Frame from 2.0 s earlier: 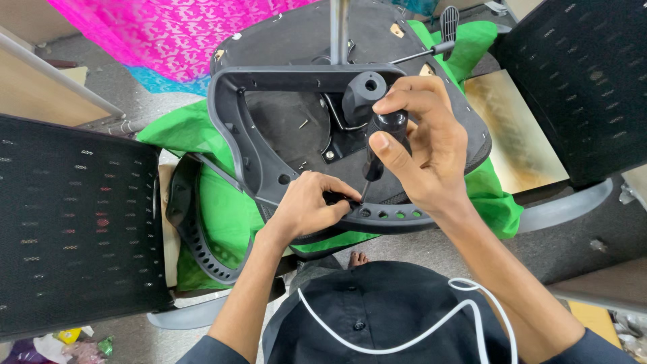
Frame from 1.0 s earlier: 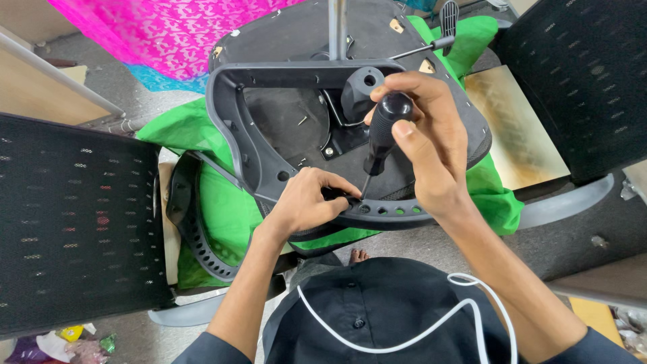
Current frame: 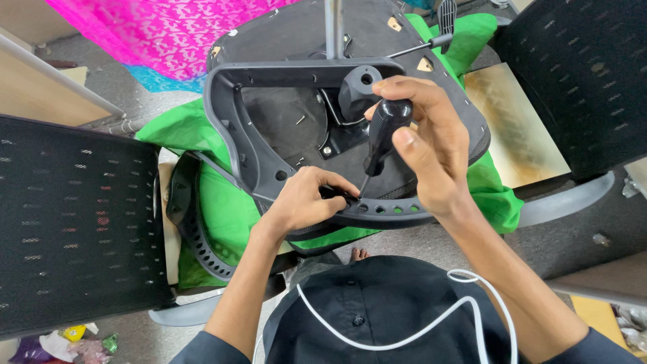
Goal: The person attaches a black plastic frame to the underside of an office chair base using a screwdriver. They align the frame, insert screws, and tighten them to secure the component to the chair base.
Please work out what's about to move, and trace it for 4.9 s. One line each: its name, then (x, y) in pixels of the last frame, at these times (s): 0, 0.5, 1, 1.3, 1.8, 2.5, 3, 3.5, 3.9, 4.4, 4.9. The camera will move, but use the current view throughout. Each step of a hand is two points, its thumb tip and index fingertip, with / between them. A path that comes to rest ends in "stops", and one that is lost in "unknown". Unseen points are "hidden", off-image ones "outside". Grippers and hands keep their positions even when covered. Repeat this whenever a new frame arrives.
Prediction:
black-handled screwdriver: (381, 139) (380, 136) (385, 137) (385, 134) (387, 133) (383, 136) (384, 139) (384, 136) (385, 134) (395, 127) (432, 102)
left hand: (339, 203)/(354, 192) (345, 202)/(352, 193) (351, 204)/(355, 194) (352, 203)/(355, 194) (353, 202)/(353, 194) (353, 201)/(354, 193) (353, 201)/(354, 194) (353, 199)/(353, 191) (352, 199)/(354, 190) (355, 201)/(354, 192) (351, 180)/(348, 178)
right hand: (398, 135)/(390, 99) (394, 137)/(389, 97) (375, 142)/(389, 100) (406, 136)/(394, 95) (384, 133)/(391, 100) (377, 139)/(386, 101) (376, 147)/(387, 103) (400, 137)/(396, 92) (399, 130)/(396, 89) (412, 117)/(415, 78) (450, 90)/(487, 44)

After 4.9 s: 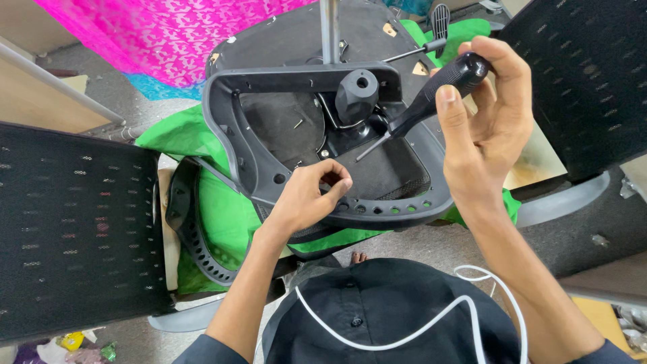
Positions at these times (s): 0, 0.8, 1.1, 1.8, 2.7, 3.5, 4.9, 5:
black-handled screwdriver: (425, 105) (449, 126) (451, 131) (480, 118) (483, 101) (440, 93) (439, 101) (440, 103)
left hand: (349, 183)/(346, 181) (303, 154)/(306, 147) (305, 163)/(312, 156) (382, 198)/(378, 192) (399, 214)/(376, 207) (411, 160)/(412, 156) (410, 161)/(407, 164) (411, 160)/(407, 164)
right hand: (441, 93)/(476, 48) (465, 120)/(506, 84) (466, 122)/(508, 88) (494, 112)/(544, 79) (485, 93)/(537, 48) (438, 86)/(451, 41) (465, 39)/(441, 70) (458, 48)/(440, 85)

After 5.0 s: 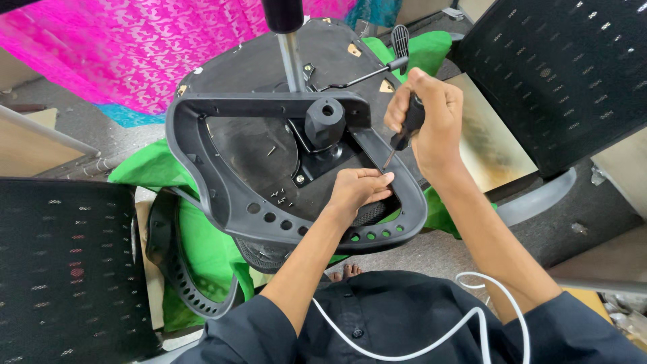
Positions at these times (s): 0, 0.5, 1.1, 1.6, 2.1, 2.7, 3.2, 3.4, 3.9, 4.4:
right hand: (419, 73)/(406, 107) (406, 76)/(398, 91) (408, 87)/(396, 100) (431, 62)/(413, 89) (413, 72)/(396, 93) (410, 77)/(401, 110) (410, 80)/(407, 101) (428, 69)/(401, 101) (424, 73)/(409, 90) (446, 74)/(403, 91)

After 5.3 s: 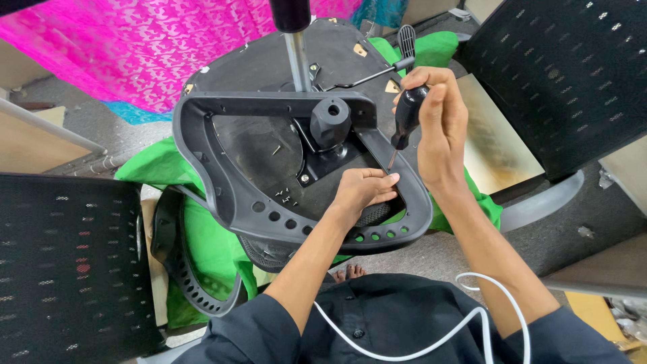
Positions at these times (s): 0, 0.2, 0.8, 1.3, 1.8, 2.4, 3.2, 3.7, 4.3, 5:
black-handled screwdriver: (404, 121) (403, 127) (415, 122) (410, 124) (418, 127) (425, 123) (418, 124) (408, 126) (407, 128) (416, 123)
right hand: (437, 87)/(411, 92) (393, 105)/(407, 95) (438, 91)/(421, 92) (423, 107)/(417, 86) (428, 107)/(431, 96) (461, 96)/(438, 89) (452, 95)/(430, 88) (421, 102)/(417, 91) (412, 108)/(413, 96) (442, 94)/(426, 84)

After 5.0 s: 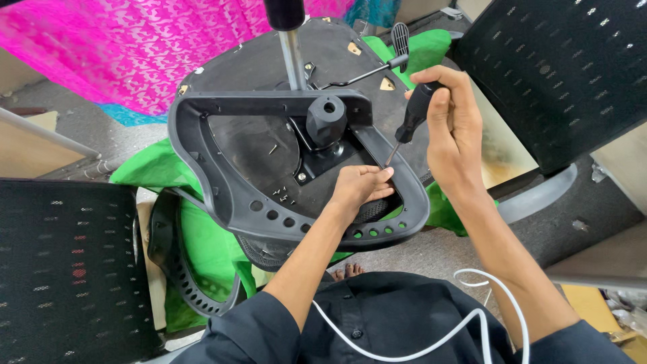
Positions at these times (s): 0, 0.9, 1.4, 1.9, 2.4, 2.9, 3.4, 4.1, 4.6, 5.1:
right hand: (437, 89)/(420, 79) (445, 89)/(437, 75) (438, 85)/(423, 78) (427, 92)/(418, 86) (441, 77)/(419, 75) (411, 94)/(406, 81) (404, 106)/(412, 92) (421, 105)/(425, 85) (444, 101)/(429, 85) (412, 104)/(413, 98)

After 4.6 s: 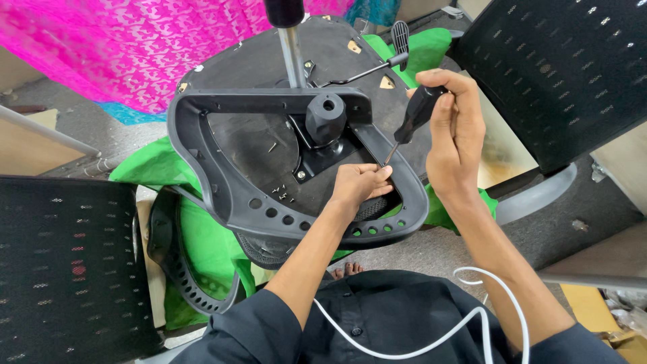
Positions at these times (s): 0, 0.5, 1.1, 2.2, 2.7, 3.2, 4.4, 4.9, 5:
right hand: (444, 98)/(429, 83) (412, 102)/(412, 95) (407, 107)/(417, 95) (448, 98)/(427, 85) (429, 102)/(428, 90) (419, 105)/(425, 90) (458, 104)/(436, 88) (441, 110)/(435, 88) (451, 110)/(435, 88)

